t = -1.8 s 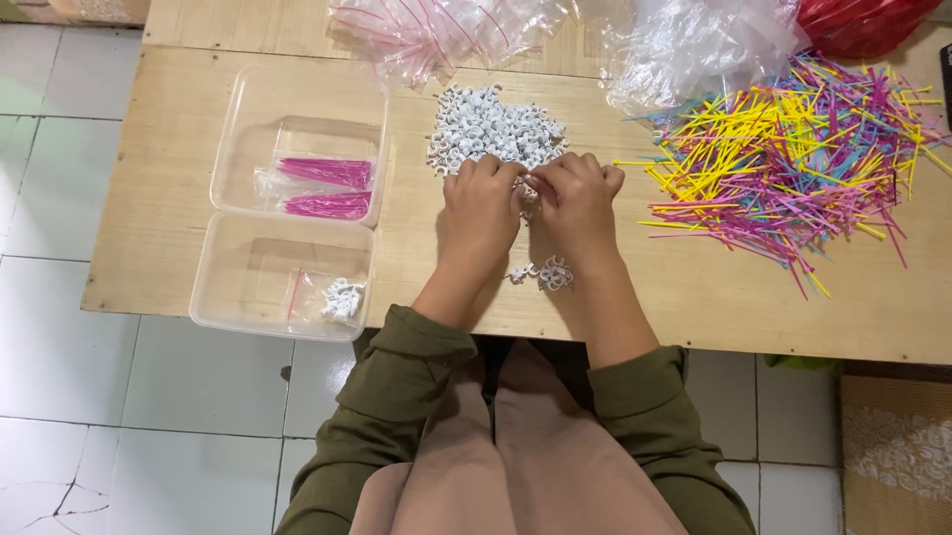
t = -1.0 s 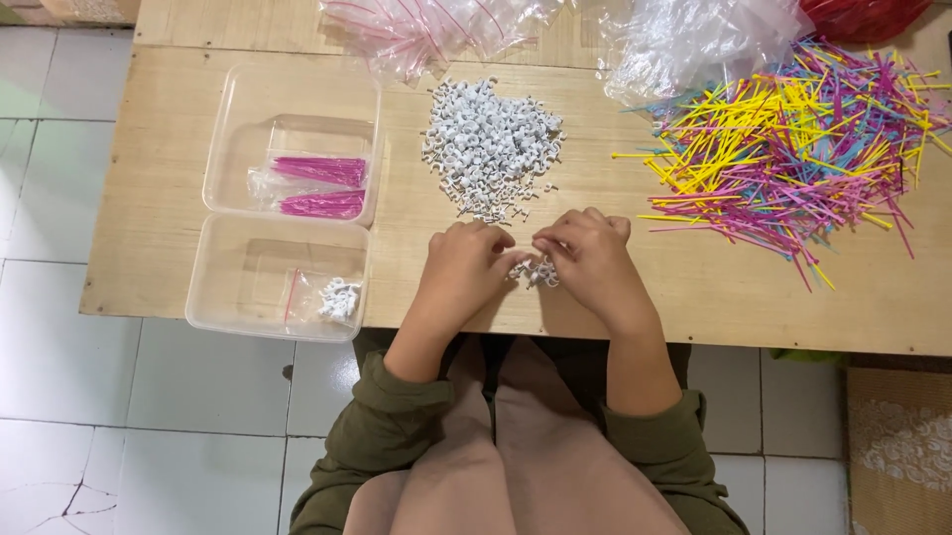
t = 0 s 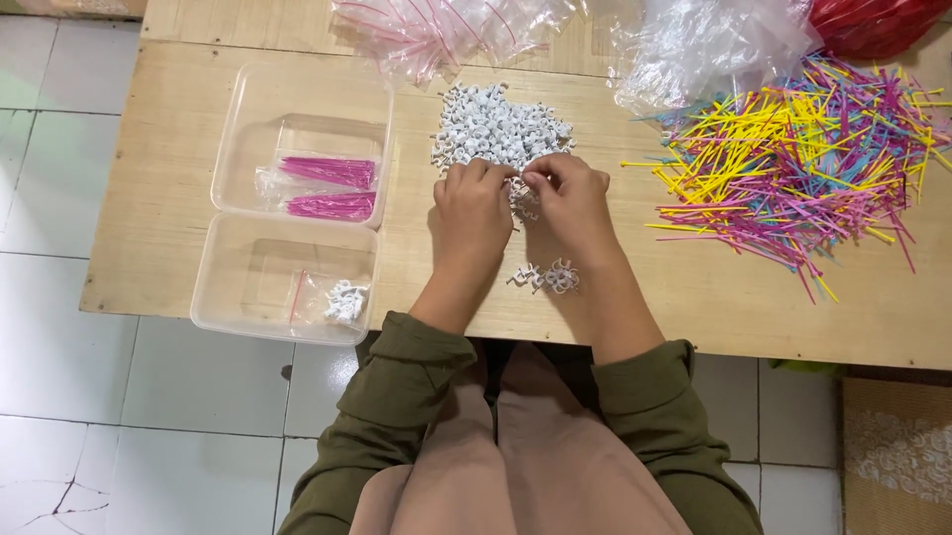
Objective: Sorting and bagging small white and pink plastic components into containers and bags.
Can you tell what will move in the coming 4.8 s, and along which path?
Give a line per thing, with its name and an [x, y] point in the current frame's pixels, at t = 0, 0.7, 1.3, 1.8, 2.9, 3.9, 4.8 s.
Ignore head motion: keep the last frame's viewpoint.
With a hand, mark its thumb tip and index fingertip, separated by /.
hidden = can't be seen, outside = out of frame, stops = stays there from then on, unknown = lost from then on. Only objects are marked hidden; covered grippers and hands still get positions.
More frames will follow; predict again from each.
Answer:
left hand: [504, 188]/[512, 179] [501, 194]/[503, 186] [526, 203]/[519, 199] [525, 305]/[522, 263] [544, 267]/[543, 240] [461, 66]/[420, 40] [467, 108]/[454, 98]
right hand: [523, 175]/[522, 174] [520, 189]/[518, 178] [528, 192]/[531, 192] [561, 268]/[558, 244] [555, 289]/[549, 245] [504, 62]/[496, 12] [470, 72]/[442, 41]

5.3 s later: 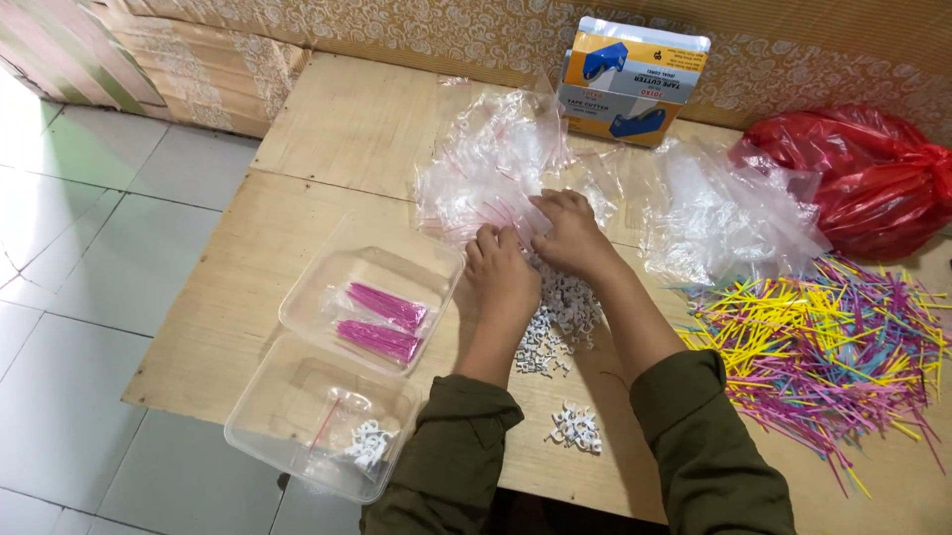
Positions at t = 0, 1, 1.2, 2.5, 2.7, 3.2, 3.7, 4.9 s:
clear plastic tub with packets of pink ties: [372, 297] [364, 288] [382, 269] [389, 286] stops
small clear zip bag: hidden hidden hidden hidden [533, 247] [587, 363] [576, 443] [577, 423]
left hand: [516, 259]/[513, 240] [513, 250]/[506, 222] [517, 246]/[512, 226] [529, 247]/[537, 231] [535, 251]/[536, 226] [602, 356]/[612, 348] [577, 440]/[587, 417] [585, 453]/[582, 397]
right hand: [538, 237]/[531, 203] [400, 373]/[404, 348] [431, 322]/[440, 302] [468, 337]/[461, 307] [574, 335]/[576, 318] [575, 399]/[606, 344] [561, 456]/[581, 403] [559, 452]/[570, 438]

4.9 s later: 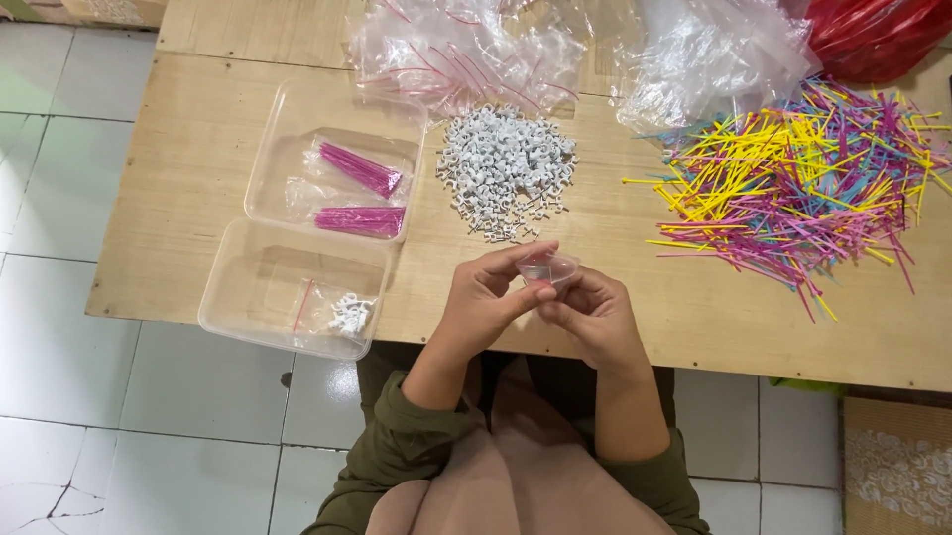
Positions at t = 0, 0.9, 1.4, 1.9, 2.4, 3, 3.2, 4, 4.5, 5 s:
small clear zip bag: [547, 272] [565, 291] [554, 289] [534, 288] [510, 282] [527, 300] [550, 314] [496, 286] [548, 304] [535, 299]
white cable clip: hidden hidden hidden hidden [565, 294] [602, 302] [585, 323] hidden hidden hidden
white cable clip: hidden hidden hidden hidden hidden hidden hidden [577, 286] [633, 301] hidden
left hand: [555, 298]/[550, 244] [562, 292]/[574, 265] [565, 306]/[564, 269] [544, 291]/[539, 275] [528, 296]/[516, 257] [548, 321]/[540, 274] [572, 338]/[568, 288] [515, 292]/[507, 256] [566, 322]/[561, 278] [556, 313]/[550, 271]
right hand: [531, 304]/[542, 290] [568, 307]/[570, 307] [572, 339]/[546, 298] [574, 318]/[553, 299] [561, 305]/[570, 296] [593, 305]/[611, 303] [580, 323]/[591, 324] [578, 291]/[580, 278] [633, 301]/[633, 289] [614, 288]/[611, 271]

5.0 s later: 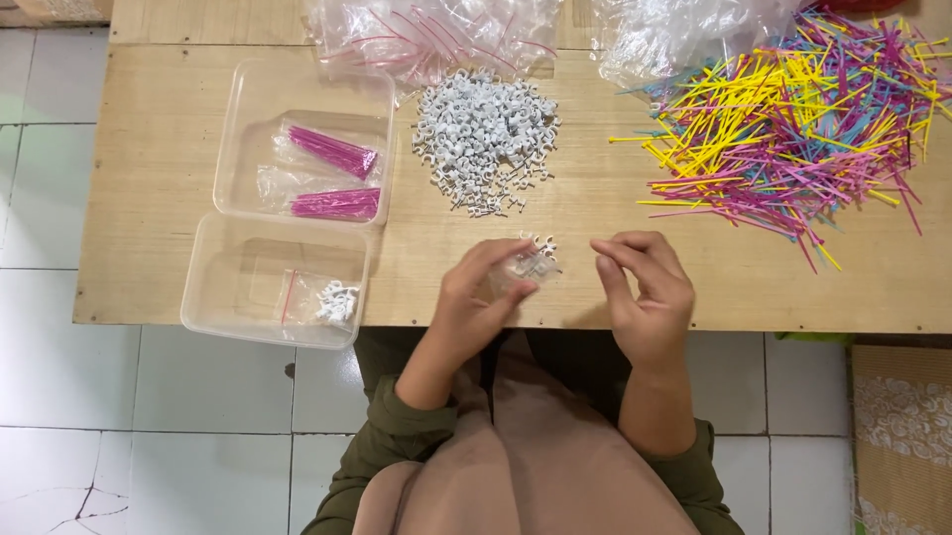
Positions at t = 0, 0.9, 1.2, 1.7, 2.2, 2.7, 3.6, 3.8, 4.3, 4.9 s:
small clear zip bag: [518, 272] [518, 271] [545, 288] [481, 259] [491, 262] [541, 279] [482, 265] [504, 265] [536, 292] [476, 264]
white cable clip: hidden [599, 256] [547, 282] hidden hidden hidden hidden hidden hidden hidden
white cable clip: hidden hidden hidden hidden [556, 260] [585, 272] hidden hidden hidden hidden
left hand: [541, 285]/[531, 242] [539, 285]/[530, 241] [568, 307]/[563, 259] [497, 269]/[486, 230] [510, 272]/[499, 234] [556, 294]/[549, 250] [505, 272]/[494, 234] [523, 280]/[513, 239] [567, 310]/[558, 259] [488, 276]/[472, 228]
right hand: [598, 254]/[593, 237] [592, 265]/[606, 261] [574, 291]/[577, 284] [556, 250]/[543, 229] [558, 254]/[561, 249] [584, 276]/[596, 267] [572, 229]/[575, 223] [583, 231]/[586, 214] [554, 290]/[548, 282] [541, 251]/[537, 237]

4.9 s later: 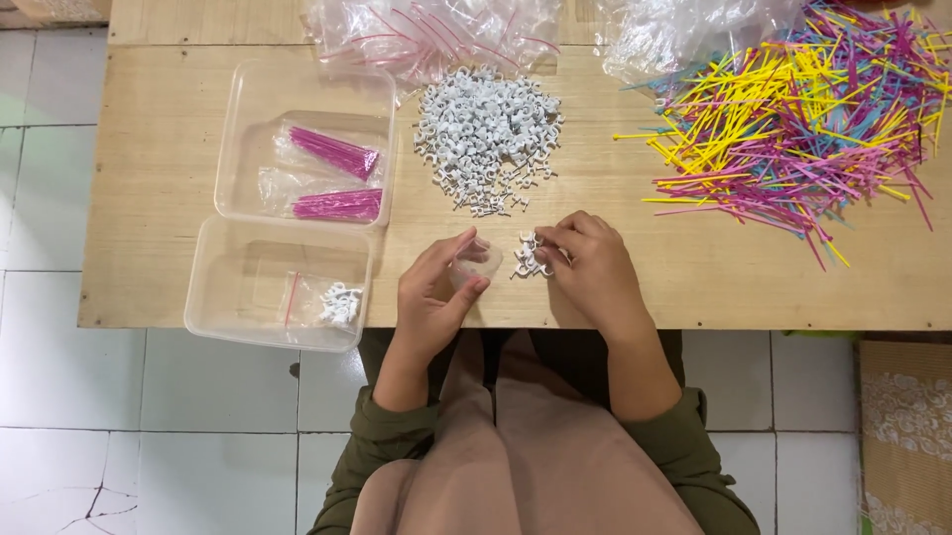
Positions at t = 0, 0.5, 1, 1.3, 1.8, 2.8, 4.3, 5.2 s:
small clear zip bag: [476, 265] [526, 273] [524, 275] [497, 261] [509, 269] [525, 276] [488, 268] [544, 291]
white cable clip: [537, 242] [595, 236] hidden hidden hidden hidden hidden hidden
white cable clip: hidden hidden hidden [561, 267] [582, 264] hidden hidden hidden
left hand: [488, 277]/[472, 229] [543, 292]/[534, 238] [549, 288]/[540, 236] [513, 276]/[500, 227] [524, 287]/[512, 238] [543, 291]/[535, 243] [509, 279]/[494, 232] [567, 314]/[559, 259]
right hand: [542, 250]/[539, 236] [594, 241]/[597, 241] [588, 257]/[588, 249] [569, 270]/[561, 260] [573, 270]/[585, 243] [581, 261]/[578, 245] [549, 279]/[546, 264] [575, 291]/[570, 272]

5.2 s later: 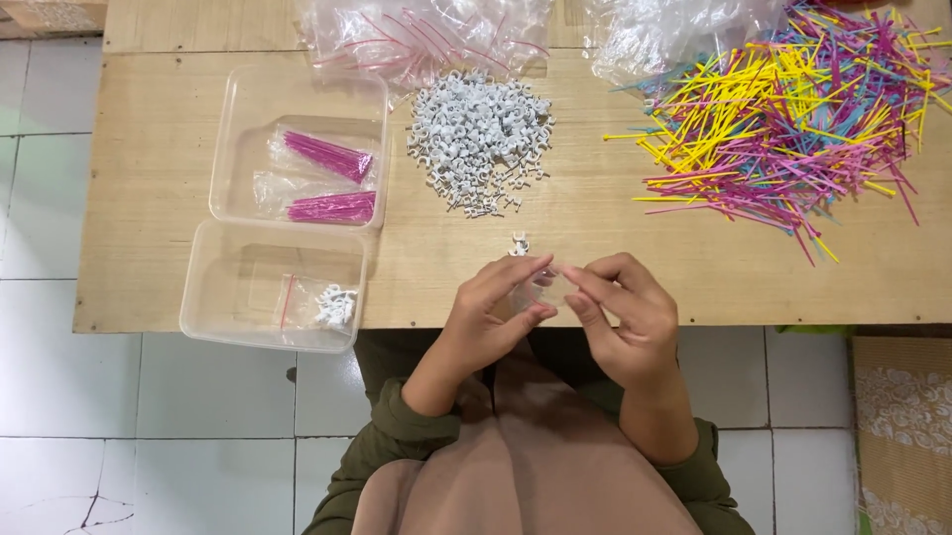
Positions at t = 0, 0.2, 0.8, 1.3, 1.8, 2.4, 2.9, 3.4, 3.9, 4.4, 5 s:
small clear zip bag: [537, 288] [505, 276] [481, 267] [493, 266] [523, 283] [480, 261] [481, 260] [502, 265] [510, 274] [487, 261] [501, 256]
white cable clip: hidden hidden hidden [527, 256] [564, 283] hidden hidden hidden hidden hidden hidden
white cable clip: hidden hidden hidden hidden hidden hidden [533, 263] [554, 244] hidden hidden hidden
left hand: [560, 311]/[552, 257] [525, 293]/[515, 246] [502, 280]/[487, 236] [508, 278]/[493, 234] [551, 296]/[540, 243] [496, 270]/[480, 226] [498, 273]/[483, 228] [519, 282]/[505, 234] [528, 290]/[518, 240] [503, 273]/[490, 223] [521, 271]/[508, 219]
right hand: [567, 287]/[562, 269] [575, 253]/[564, 236] [545, 251]/[540, 248] [532, 251]/[529, 246] [574, 282]/[576, 274] [532, 261]/[522, 248] [537, 264]/[539, 255] [550, 251]/[557, 241] [533, 265]/[533, 245] [527, 266]/[520, 255] [538, 255]/[545, 245]

